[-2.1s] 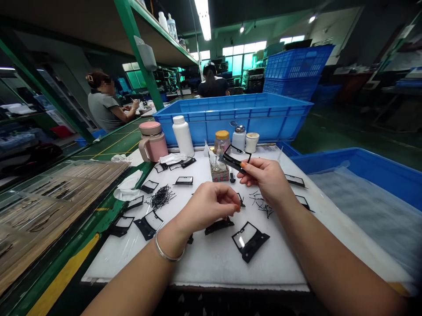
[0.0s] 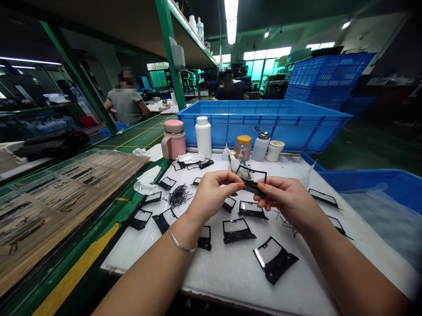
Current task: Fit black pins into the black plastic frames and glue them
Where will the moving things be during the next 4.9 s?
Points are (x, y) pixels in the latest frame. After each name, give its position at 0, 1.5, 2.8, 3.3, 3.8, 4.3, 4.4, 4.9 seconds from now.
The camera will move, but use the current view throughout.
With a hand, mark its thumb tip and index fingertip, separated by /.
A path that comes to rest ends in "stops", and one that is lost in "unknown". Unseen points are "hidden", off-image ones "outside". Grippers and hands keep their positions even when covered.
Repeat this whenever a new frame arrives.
black plastic frame with clear window: (251, 181) (251, 183) (253, 184) (254, 185) (254, 185) (257, 187) (258, 187) (228, 163)
left hand: (245, 184)/(245, 186) (247, 186)/(245, 186) (248, 184)/(241, 181) (249, 184)/(242, 181) (249, 185)/(242, 181) (250, 186)/(242, 182) (251, 187)/(242, 182) (222, 165)/(215, 162)
right hand: (256, 183)/(252, 190) (251, 189)/(245, 188) (250, 191)/(249, 191) (252, 191)/(251, 192) (252, 189)/(251, 193) (252, 189)/(253, 191) (253, 190)/(255, 192) (256, 184)/(253, 179)

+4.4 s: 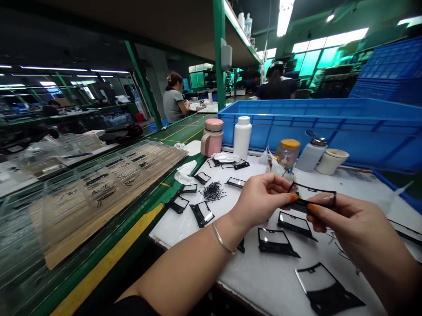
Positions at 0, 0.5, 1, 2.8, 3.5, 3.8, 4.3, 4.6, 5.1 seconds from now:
black plastic frame with clear window: (312, 200) (279, 168) (238, 211) stops
black plastic frame with clear window: (202, 213) (202, 213) (202, 213) (201, 213) (345, 184) (372, 178) (366, 181) (367, 180) (320, 193)
left hand: (306, 198)/(293, 191) (273, 169)/(263, 164) (233, 205)/(234, 201) (194, 224)/(207, 206) (330, 203)/(344, 170) (338, 234)/(330, 231) (343, 235)/(340, 236) (339, 226)/(341, 232) (309, 207)/(319, 209)
right hand: (305, 202)/(306, 205) (311, 196)/(304, 190) (309, 196)/(304, 195) unknown

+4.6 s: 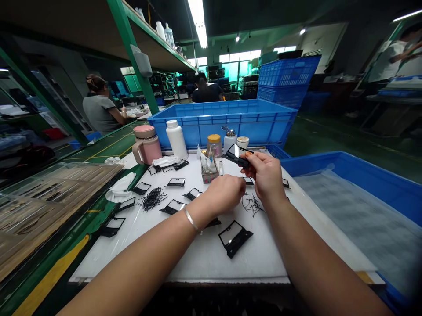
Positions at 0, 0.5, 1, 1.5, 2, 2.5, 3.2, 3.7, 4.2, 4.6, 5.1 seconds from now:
black plastic frame with clear window: (239, 156) (218, 172) (207, 179) (207, 179) (206, 178) (206, 175) (204, 178) (204, 178) (213, 174) stops
left hand: (238, 191)/(241, 195) (210, 185)/(216, 184) (207, 183)/(211, 184) (207, 184)/(210, 187) (205, 183)/(208, 186) (202, 178)/(195, 160) (203, 177)/(201, 171) (203, 178)/(201, 173) (192, 172)/(188, 160) (154, 189)/(156, 190) (160, 195)/(165, 196)
right hand: (244, 152)/(243, 160) (221, 167)/(219, 174) (210, 178)/(207, 184) (209, 179)/(206, 183) (208, 186)/(203, 179) (210, 182)/(208, 175) (210, 185)/(202, 182) (210, 186)/(202, 182) (212, 182)/(213, 179) (214, 183)/(217, 182) (215, 182)/(217, 178)

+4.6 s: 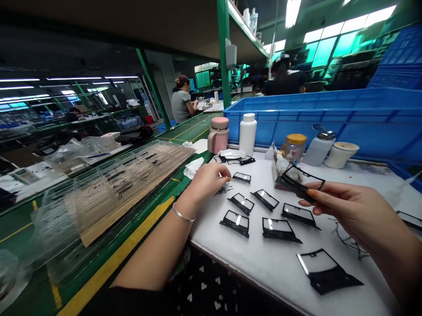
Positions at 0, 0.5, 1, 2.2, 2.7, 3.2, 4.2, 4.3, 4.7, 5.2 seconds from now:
left hand: (229, 178)/(230, 179) (227, 185)/(230, 187) (225, 174)/(232, 175) (255, 169)/(263, 167) unknown
right hand: (305, 193)/(303, 192) (307, 192)/(303, 187) (308, 188)/(303, 186) (309, 183)/(301, 183) unknown

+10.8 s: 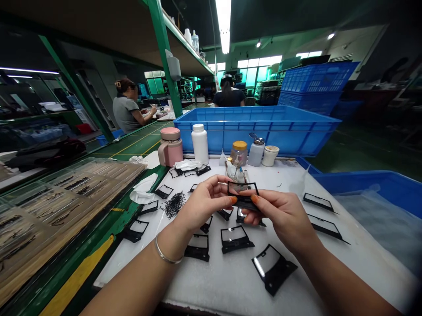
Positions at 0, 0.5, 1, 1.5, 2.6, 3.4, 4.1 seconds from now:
left hand: (238, 199)/(235, 185) (242, 202)/(236, 194) (241, 206)/(231, 198) (239, 206)/(232, 195) (239, 201)/(239, 189) (241, 197)/(237, 191) (246, 201)/(239, 195)
right hand: (250, 195)/(239, 194) (250, 199)/(236, 198) (248, 204)/(236, 208) (246, 200)/(236, 206) (246, 200)/(233, 193) (248, 196)/(240, 194) (245, 199)/(243, 200)

